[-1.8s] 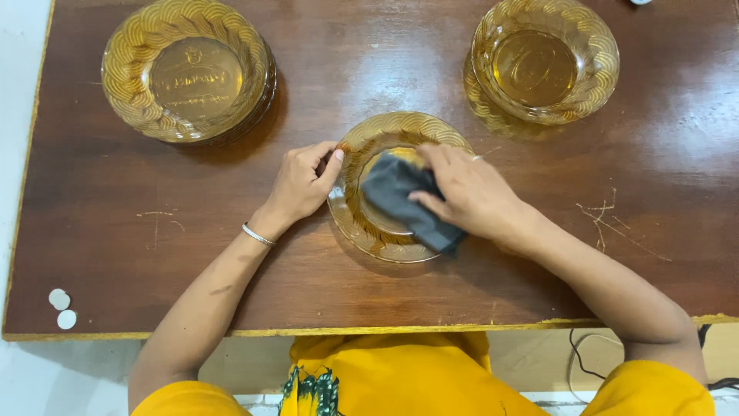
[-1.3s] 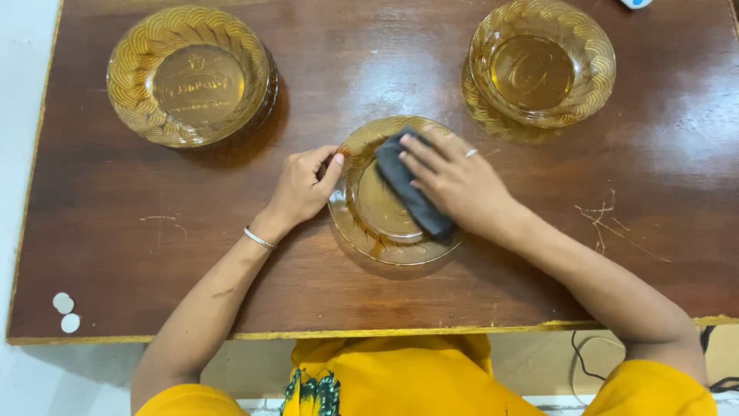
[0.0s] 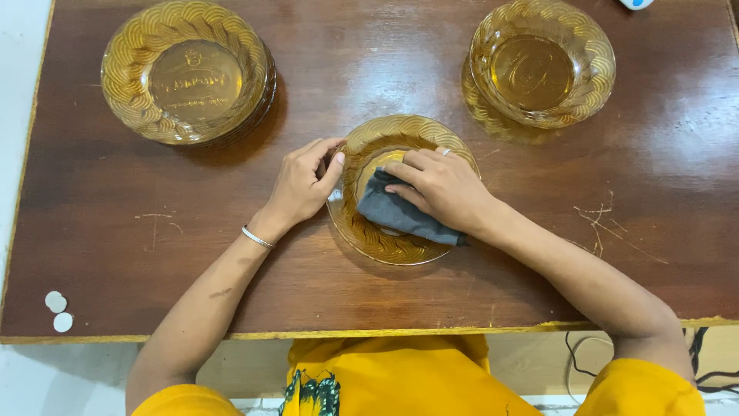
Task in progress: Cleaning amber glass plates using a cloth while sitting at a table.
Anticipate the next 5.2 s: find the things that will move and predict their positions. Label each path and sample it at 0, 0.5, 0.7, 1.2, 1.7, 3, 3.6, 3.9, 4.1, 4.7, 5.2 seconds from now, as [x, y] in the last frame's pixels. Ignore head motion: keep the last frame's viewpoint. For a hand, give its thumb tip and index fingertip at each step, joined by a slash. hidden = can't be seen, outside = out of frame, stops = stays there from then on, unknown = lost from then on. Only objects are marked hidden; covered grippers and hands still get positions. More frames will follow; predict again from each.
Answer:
dark grey cloth: [404, 210] [404, 167] [390, 198] [385, 211] [389, 215] [402, 177] [387, 214] [402, 181] [387, 213] [404, 180] [407, 171]
right hand: [390, 192]/[387, 167] [404, 208]/[382, 173] [398, 227]/[374, 194] [399, 234]/[373, 198] [401, 237]/[375, 201] [401, 217]/[383, 176] [399, 241]/[374, 208] [405, 219]/[385, 180] [398, 239]/[370, 205] [409, 217]/[387, 181] [409, 212]/[391, 173]

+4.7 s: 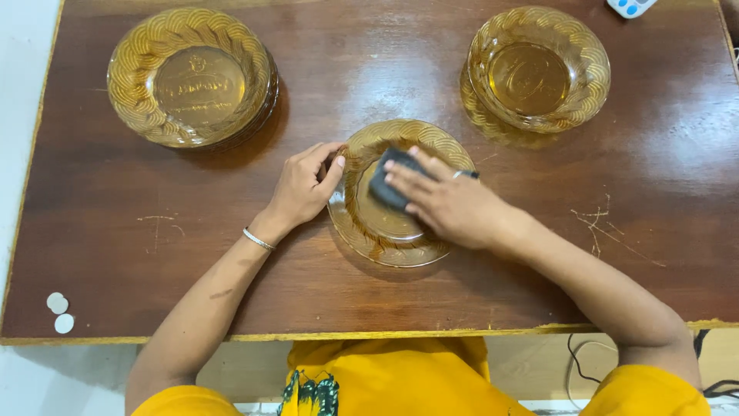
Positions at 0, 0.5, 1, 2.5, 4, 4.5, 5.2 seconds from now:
dark grey cloth: [403, 180] [407, 172] [406, 170] [404, 173] [397, 185] [393, 195] [396, 192]

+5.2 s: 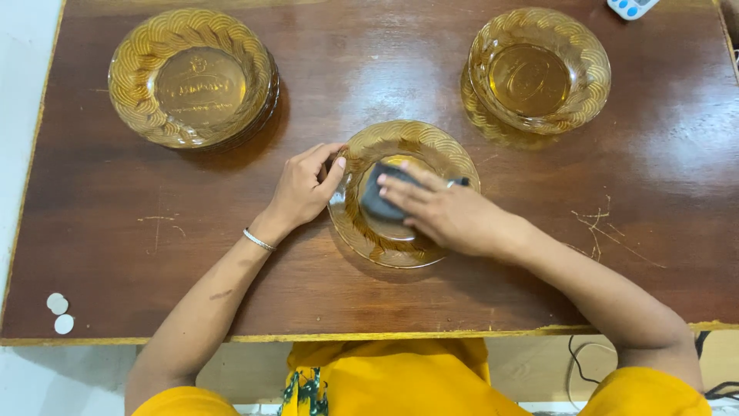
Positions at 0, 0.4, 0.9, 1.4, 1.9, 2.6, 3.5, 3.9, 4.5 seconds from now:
dark grey cloth: [396, 194] [388, 214] [394, 199] [402, 183] [404, 176] [401, 199] [415, 235] [417, 231] [422, 227]
right hand: [408, 225]/[382, 188] [402, 240]/[373, 203] [407, 230]/[381, 193] [413, 220]/[386, 183] [408, 217]/[387, 175] [414, 222]/[391, 192] [441, 259]/[422, 235] [442, 258]/[425, 236] [446, 252]/[431, 230]

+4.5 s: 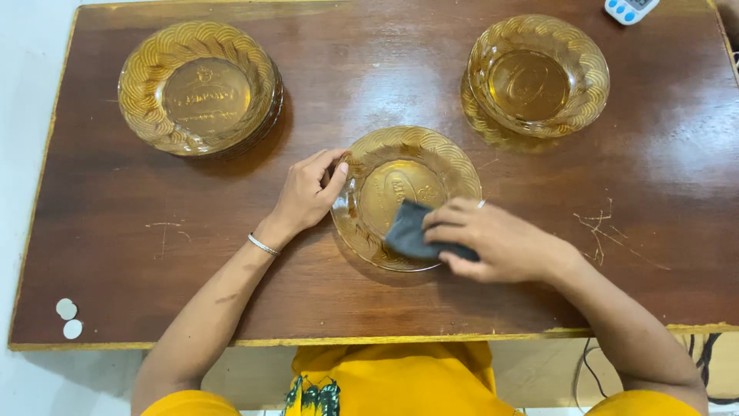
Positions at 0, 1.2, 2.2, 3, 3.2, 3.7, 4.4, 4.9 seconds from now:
dark grey cloth: [421, 232] [430, 222] [420, 233] [433, 209] [427, 215] [431, 209] [432, 208] [425, 223]
right hand: [445, 257]/[430, 235] [449, 249]/[438, 227] [445, 257]/[435, 236] [450, 242]/[440, 219] [445, 248]/[432, 225] [449, 243]/[434, 220] [453, 240]/[439, 220] [453, 247]/[436, 228]

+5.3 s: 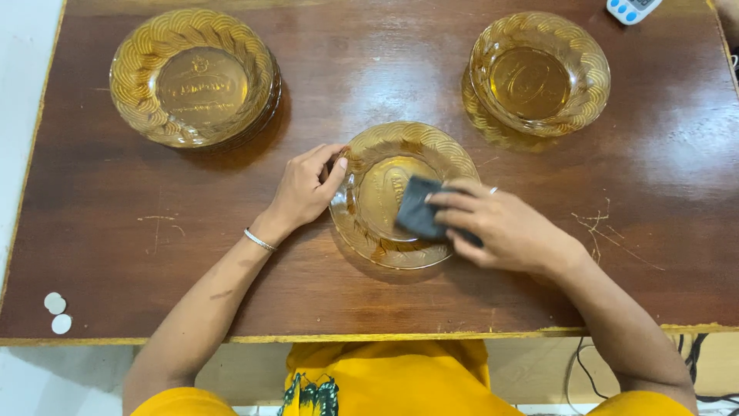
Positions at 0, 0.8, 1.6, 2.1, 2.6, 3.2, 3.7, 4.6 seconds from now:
dark grey cloth: [430, 211] [436, 206] [424, 230] [427, 201] [432, 194] [428, 199] [423, 207] [432, 197]
left hand: [344, 161]/[346, 147] [345, 162]/[346, 147] [340, 157]/[346, 146] [337, 157]/[343, 143] stops
right hand: [451, 237]/[438, 219] [455, 239]/[441, 221] [447, 253]/[433, 232] [444, 232]/[434, 214] stops

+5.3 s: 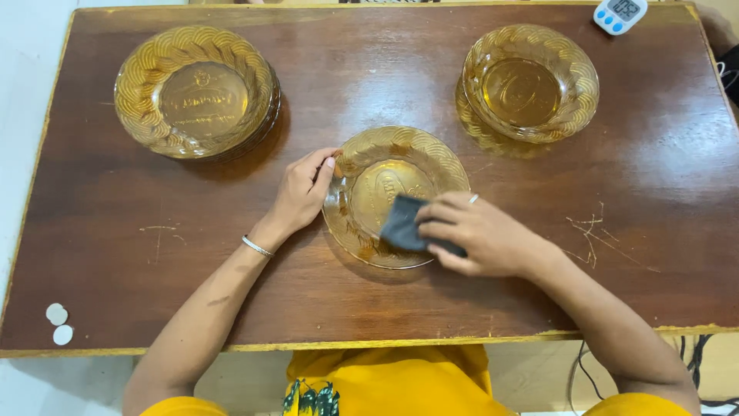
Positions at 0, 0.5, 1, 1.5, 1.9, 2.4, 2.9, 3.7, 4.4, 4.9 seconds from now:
dark grey cloth: [416, 226] [428, 205] [430, 200] [432, 195] [432, 196] [432, 197] [430, 201] [430, 197] [412, 234] [412, 233]
right hand: [436, 250]/[425, 230] [440, 235]/[433, 217] [442, 233]/[434, 216] [444, 228]/[436, 210] [443, 230]/[437, 212] [444, 230]/[437, 212] [441, 233]/[435, 216] [443, 228]/[434, 211] [431, 257]/[421, 236] [430, 256]/[421, 236]

